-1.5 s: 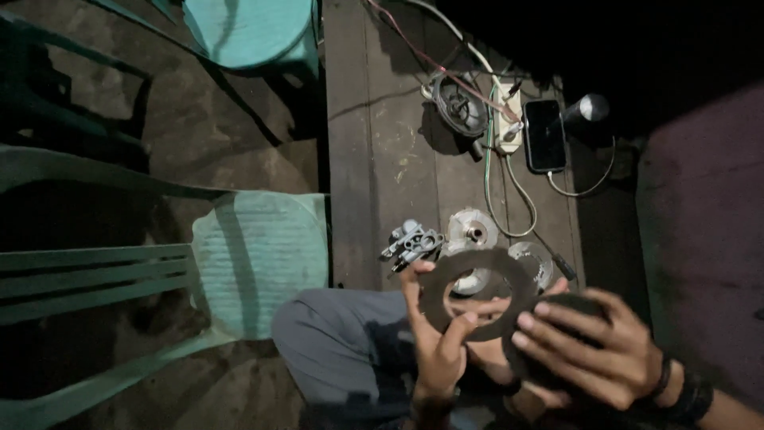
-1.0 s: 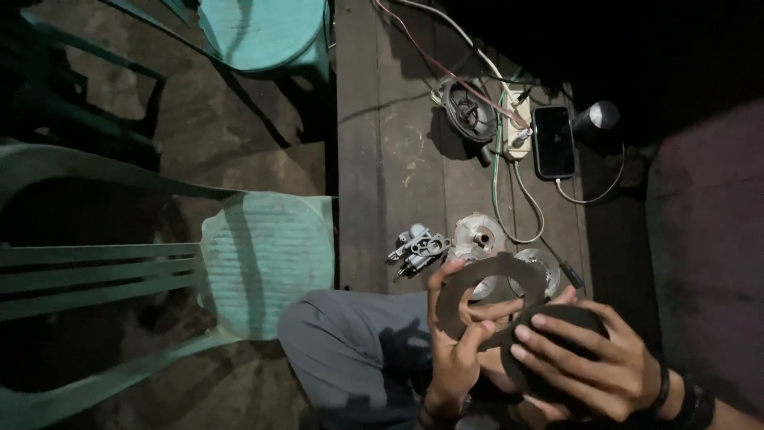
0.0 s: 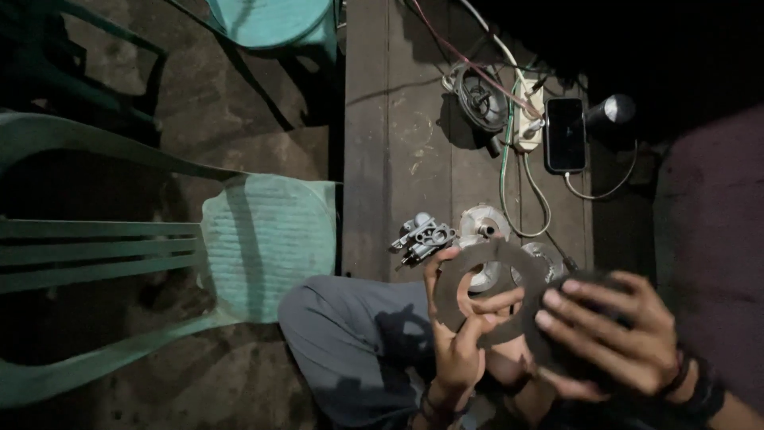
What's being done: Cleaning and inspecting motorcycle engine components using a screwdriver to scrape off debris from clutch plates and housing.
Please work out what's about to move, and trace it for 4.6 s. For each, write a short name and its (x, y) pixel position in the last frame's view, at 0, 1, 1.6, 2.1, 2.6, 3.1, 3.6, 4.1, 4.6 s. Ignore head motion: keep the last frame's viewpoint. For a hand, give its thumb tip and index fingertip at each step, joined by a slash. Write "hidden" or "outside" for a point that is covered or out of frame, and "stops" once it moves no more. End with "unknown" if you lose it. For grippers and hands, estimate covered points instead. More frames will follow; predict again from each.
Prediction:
ring-shaped clutch plate: (491, 294) (485, 295) (482, 292) (483, 297) (475, 294) (478, 294) (481, 298) stops
dark abrasive disc: (581, 328) (556, 356) (559, 351) (579, 326) (550, 356) (576, 325) (551, 352) (582, 321) (551, 349)
left hand: (486, 327)/(452, 251) (482, 330)/(448, 252) (482, 330)/(441, 252) (479, 330)/(442, 253) (475, 330)/(433, 256) (479, 328)/(432, 259) (486, 333)/(439, 263) stops
right hand: (553, 363)/(542, 320) (528, 389)/(518, 355) (539, 375)/(516, 349) (546, 357)/(539, 316) (521, 396)/(510, 352) (546, 347)/(534, 319) (520, 394)/(514, 348) (557, 359)/(534, 320) (523, 393)/(513, 345)

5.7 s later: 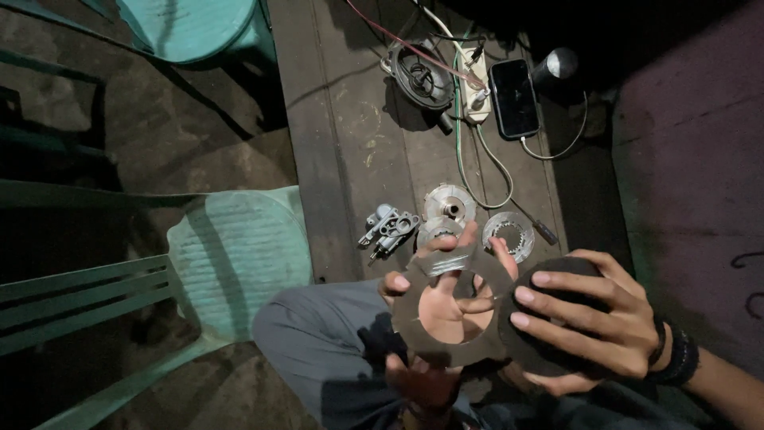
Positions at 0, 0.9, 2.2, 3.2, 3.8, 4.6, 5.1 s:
ring-shaped clutch plate: (454, 307) (445, 298) (445, 292) (425, 274) (450, 283) (446, 269) (542, 231)
dark abrasive disc: (553, 317) (543, 315) (533, 316) (506, 209) stops
blue-handled screwdriver: (536, 223) (536, 223) (536, 223) (536, 223) (537, 216) (516, 184) (484, 170)
left hand: (401, 366)/(406, 284) (372, 335)/(407, 285) (384, 331)/(399, 288) (365, 295)/(373, 244) (401, 294)/(425, 236) (407, 268)/(417, 223) (594, 240)/(567, 175)
right hand: (523, 362)/(516, 316) (517, 365)/(497, 315) (507, 367)/(492, 314) (515, 192)/(501, 195) (539, 231)/(545, 225) (479, 204)/(489, 201) (465, 175)/(462, 173)

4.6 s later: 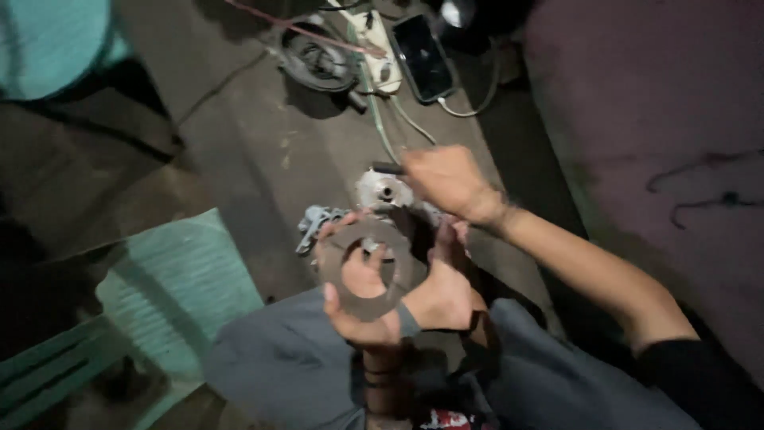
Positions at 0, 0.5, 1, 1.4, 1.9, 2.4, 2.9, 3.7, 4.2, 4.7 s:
ring-shaped clutch plate: (366, 268) (441, 214) (539, 144) (577, 169) (537, 142) (405, 231) (420, 267) (430, 284) (380, 238) (383, 234)
blue-handled screwdriver: (403, 170) (388, 147) (385, 143) (384, 147) (391, 131) (555, 118) (550, 279) (557, 294) (533, 169) (498, 181)
left hand: (324, 280)/(326, 227) (495, 210)/(453, 148) (548, 204)/(601, 160) (612, 201)/(648, 185) (580, 170)/(613, 144) (343, 250)/(378, 166) (365, 295)/(406, 200) (388, 332)/(417, 218) (337, 231)/(362, 202) (374, 205)/(377, 210)
right hand: (404, 175)/(414, 169) (390, 144)/(386, 142) (379, 138)/(381, 145) (373, 141)/(378, 143) (378, 133)/(380, 134) (455, 139)/(468, 145) (491, 258)/(479, 250) (493, 262)/(487, 253) (528, 188)/(504, 149) (522, 187)/(492, 166)

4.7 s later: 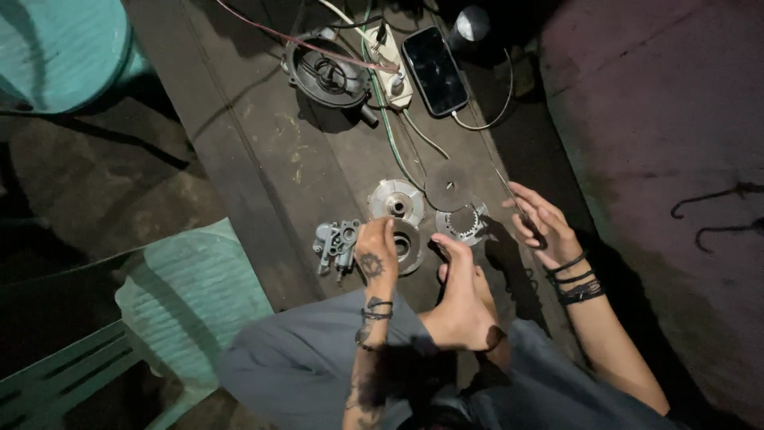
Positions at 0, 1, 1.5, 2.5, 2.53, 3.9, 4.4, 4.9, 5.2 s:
dark abrasive disc: (450, 185) (448, 193) (470, 188) (482, 199) (483, 200) (491, 199) (491, 198) (484, 183) (478, 178)
blue-handled screwdriver: (521, 211) (478, 194) (489, 194) (541, 225) (540, 225) (543, 233) (548, 243) stops
left hand: (388, 218)/(391, 223) (449, 187)/(438, 176) (461, 186)/(462, 183) (475, 215)/(484, 209) (474, 216)/(485, 211) (477, 225)/(492, 218) (475, 233)/(479, 217) (479, 185)/(476, 171) (471, 179)/(475, 164)
right hand: (543, 208)/(511, 183) (477, 196)/(469, 182) (490, 199)/(484, 186) (538, 219)/(532, 211) (538, 220)/(533, 212) (542, 227)/(538, 220) (557, 251)/(546, 239) (566, 262)/(561, 246) (564, 256)/(556, 242)

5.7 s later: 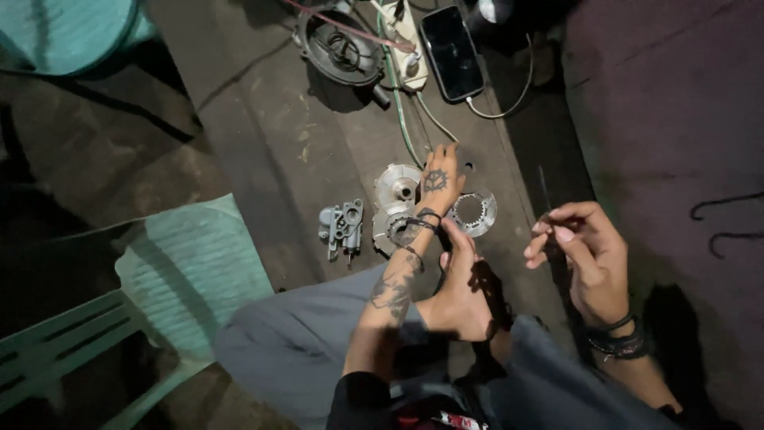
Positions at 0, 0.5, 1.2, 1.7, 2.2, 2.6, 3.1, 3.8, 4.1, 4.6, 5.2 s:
ring-shaped clutch plate: hidden hidden (409, 230) (379, 236) (362, 254) (399, 284) stops
dark abrasive disc: (467, 167) (450, 170) stops
blue-handled screwdriver: (550, 221) (546, 219) (525, 229) (512, 241) (574, 194) (528, 261) (493, 289) (497, 270) (498, 269) (497, 278) (508, 279)
left hand: (459, 177)/(455, 144) (437, 230)/(409, 183) (435, 248)/(403, 190) (335, 275)/(364, 163) (267, 232)/(327, 169) (330, 260)/(380, 211) (334, 271)/(391, 219) (340, 272)/(397, 219) (340, 273)/(392, 220) (343, 271)/(396, 220) (347, 273)/(404, 223)
right hand: (563, 233)/(558, 213) (545, 226)/(543, 194) (510, 205)/(481, 200) (480, 222)/(469, 191) (519, 180)/(467, 173) (456, 244)/(437, 235) (421, 268)/(407, 267) (422, 255)/(408, 260) (425, 252)/(408, 255) (426, 253)/(410, 253) (437, 264)/(415, 264)

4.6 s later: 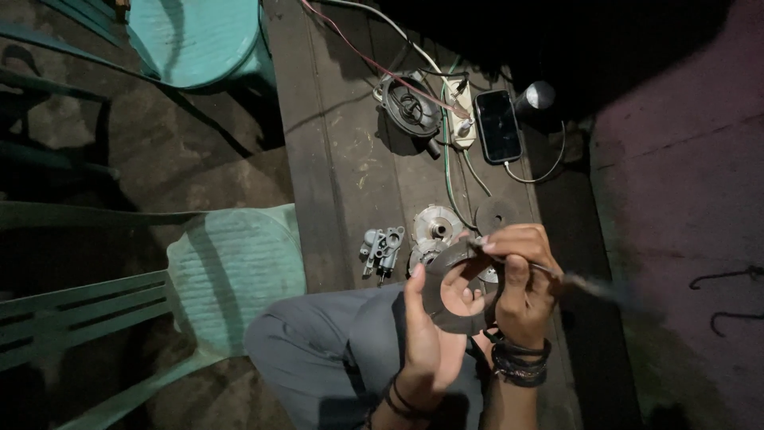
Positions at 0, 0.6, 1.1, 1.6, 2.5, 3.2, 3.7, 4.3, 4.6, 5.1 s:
ring-shaped clutch plate: (466, 285) (467, 287) (466, 287) (466, 286) (466, 284) (463, 289) (470, 295) (469, 301) (468, 299) (470, 293)
blue-handled screwdriver: (563, 277) (575, 275) (570, 281) (570, 272) (571, 270) (567, 292) (578, 293) (574, 300) (573, 291) (565, 286)
left hand: (421, 266)/(468, 234) (426, 267)/(475, 236) (424, 266)/(473, 234) (422, 265)/(470, 237) (422, 263)/(471, 240) (417, 269)/(463, 244) (425, 274)/(470, 248) (425, 279)/(474, 257) (421, 277)/(470, 253) (424, 274)/(469, 243)
right hand: (505, 251)/(487, 253) (517, 257)/(491, 262) (513, 256)/(489, 261) (510, 255)/(490, 262) (510, 254)/(490, 260) (505, 266)/(483, 266) (517, 276)/(494, 277) (514, 277)/(490, 276) (511, 275)/(488, 277) (507, 266)/(484, 269)

